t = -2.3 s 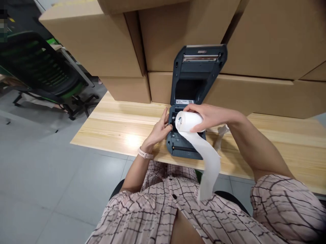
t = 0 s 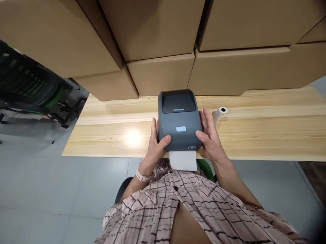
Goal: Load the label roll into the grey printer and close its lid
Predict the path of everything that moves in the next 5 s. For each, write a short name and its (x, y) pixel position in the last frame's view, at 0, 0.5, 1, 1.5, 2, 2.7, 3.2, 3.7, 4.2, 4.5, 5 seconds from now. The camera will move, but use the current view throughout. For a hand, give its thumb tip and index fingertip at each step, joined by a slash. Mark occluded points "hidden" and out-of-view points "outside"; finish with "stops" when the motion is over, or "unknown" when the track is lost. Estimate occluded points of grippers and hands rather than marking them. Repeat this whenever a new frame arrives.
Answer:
grey label printer with hinged lid: (179, 122) (180, 120) (179, 122) (179, 122) (180, 122) (178, 121) (181, 108) (177, 93) stops
large white label roll: (176, 114) (176, 114) (176, 114) (176, 114) (176, 114) (176, 114) (176, 114) (176, 114) (175, 114) (176, 115) (213, 96)
left hand: (169, 134)/(152, 115) (170, 143)/(149, 122) (184, 163)/(179, 173) (182, 158)/(174, 170) (160, 148)/(157, 136) (159, 147)/(158, 129) (157, 130)/(150, 118) (161, 128)/(150, 115) (164, 120)/(159, 110) (163, 120)/(162, 110) (162, 121)/(162, 110)
right hand: (196, 130)/(203, 106) (195, 130)/(199, 108) (195, 130)/(200, 108) (180, 148)/(174, 131) (194, 146)/(203, 124) (203, 144)/(202, 121) (216, 122)/(223, 90) (190, 89)/(200, 59) (171, 121)/(166, 107) (176, 123)/(164, 101) (204, 102)/(213, 69)

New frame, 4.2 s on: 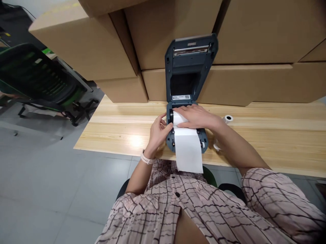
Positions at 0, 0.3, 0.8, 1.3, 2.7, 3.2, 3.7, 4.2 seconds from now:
grey label printer with hinged lid: (185, 99) (185, 99) (185, 99) (185, 99) (185, 99) (185, 99) (185, 100) (187, 124)
large white label roll: (182, 119) (183, 119) (219, 104) (210, 109) stops
left hand: (172, 123)/(167, 114) (170, 123)/(170, 114) (169, 124)/(170, 114) (169, 124)/(171, 114) (174, 121)/(165, 108) (184, 139)/(188, 122) (191, 169)/(192, 149) (182, 166)/(184, 164)
right hand: (178, 124)/(173, 112) (182, 126)/(173, 105) (210, 110)/(219, 80) (232, 118)/(228, 102) (184, 148)/(176, 139) (203, 133)/(197, 135) (237, 37)/(203, 34) (199, 145)/(193, 133)

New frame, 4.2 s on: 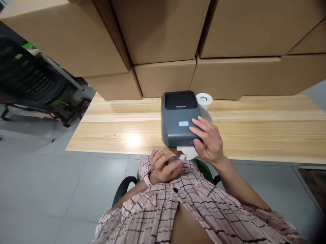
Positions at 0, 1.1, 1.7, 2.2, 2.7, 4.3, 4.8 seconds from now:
grey label printer with hinged lid: (182, 119) (182, 121) (183, 117) (183, 117) (182, 98) (179, 93) (179, 93)
small white paper roll: (180, 120) (180, 120) (180, 120) (180, 120) (180, 120) (220, 120) (218, 121)
left hand: (179, 160)/(180, 158) (193, 149)/(193, 161) (192, 150)/(190, 162) (165, 147)/(169, 162) (165, 125)/(159, 117) (164, 119)/(165, 105) (163, 120)/(163, 100)
right hand: (194, 139)/(188, 127) (200, 140)/(189, 134) (194, 137)/(182, 128) (201, 140)/(202, 120) (213, 101)/(219, 68) (218, 127)/(213, 112) (202, 111)/(196, 98)

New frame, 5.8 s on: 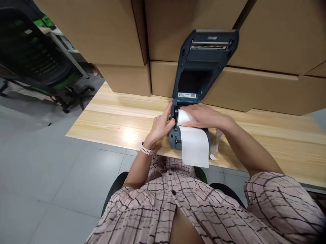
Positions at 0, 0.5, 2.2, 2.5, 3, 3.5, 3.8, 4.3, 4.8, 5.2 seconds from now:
grey label printer with hinged lid: (192, 95) (192, 95) (190, 122) (190, 122) (190, 122) (191, 122) stops
left hand: (172, 120)/(172, 101) (174, 119)/(174, 105) (172, 137)/(170, 120) (178, 134)/(165, 116) (176, 144)/(167, 126) (192, 171)/(182, 176) (189, 169)/(178, 173) (173, 153)/(166, 140) (180, 150)/(168, 132) (180, 150)/(169, 133)
right hand: (181, 125)/(180, 114) (180, 152)/(180, 132) (208, 136)/(198, 129) (205, 137)/(217, 118) (204, 139)/(212, 120) (204, 138)/(204, 125) (198, 139)/(192, 129) (195, 140)/(191, 130) (194, 143)/(193, 130) (198, 150)/(212, 132)

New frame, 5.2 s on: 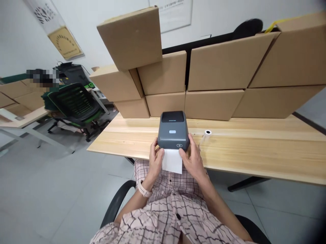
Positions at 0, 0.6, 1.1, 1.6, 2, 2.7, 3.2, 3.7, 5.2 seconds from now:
grey label printer with hinged lid: (173, 130) (174, 131) (173, 129) (172, 114) stops
large white label roll: hidden hidden hidden (172, 126) (172, 126) (185, 108) (195, 115) (192, 118) (192, 118)
left hand: (163, 147)/(157, 138) (158, 145)/(158, 138) (155, 146)/(157, 136) (157, 140)/(157, 135) (158, 137)/(157, 133) (166, 130)/(161, 119) (166, 130)/(162, 119) (166, 130)/(163, 119) (161, 116)/(155, 109)
right hand: (179, 149)/(188, 133) (191, 147)/(190, 137) (191, 148)/(193, 136) (185, 102)/(187, 91) (171, 117)/(169, 112) (188, 112)/(186, 93) (192, 119)/(200, 101) (210, 133)/(205, 125) (173, 146)/(169, 141)

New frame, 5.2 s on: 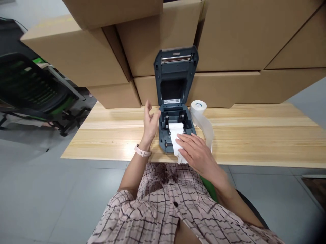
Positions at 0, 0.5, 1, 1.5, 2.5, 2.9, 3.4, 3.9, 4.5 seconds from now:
grey label printer with hinged lid: (174, 103) (174, 102) (182, 126) (180, 126) (178, 125) (178, 126) (178, 125) (178, 125) (180, 116)
left hand: (160, 109)/(150, 98) (140, 54)/(157, 60) (170, 129)/(178, 123) (169, 140)/(177, 131) (166, 161)/(171, 156) (189, 152)/(189, 163) (191, 156)/(187, 165) (186, 165)/(189, 164) (150, 141)/(156, 151)
right hand: (180, 148)/(173, 141) (180, 149)/(175, 143) (185, 161)/(184, 158) (193, 169)/(197, 159) (196, 147)/(187, 135) (197, 147)/(186, 135) (187, 144)/(179, 133) (177, 138)/(177, 134) (203, 123)/(195, 92)

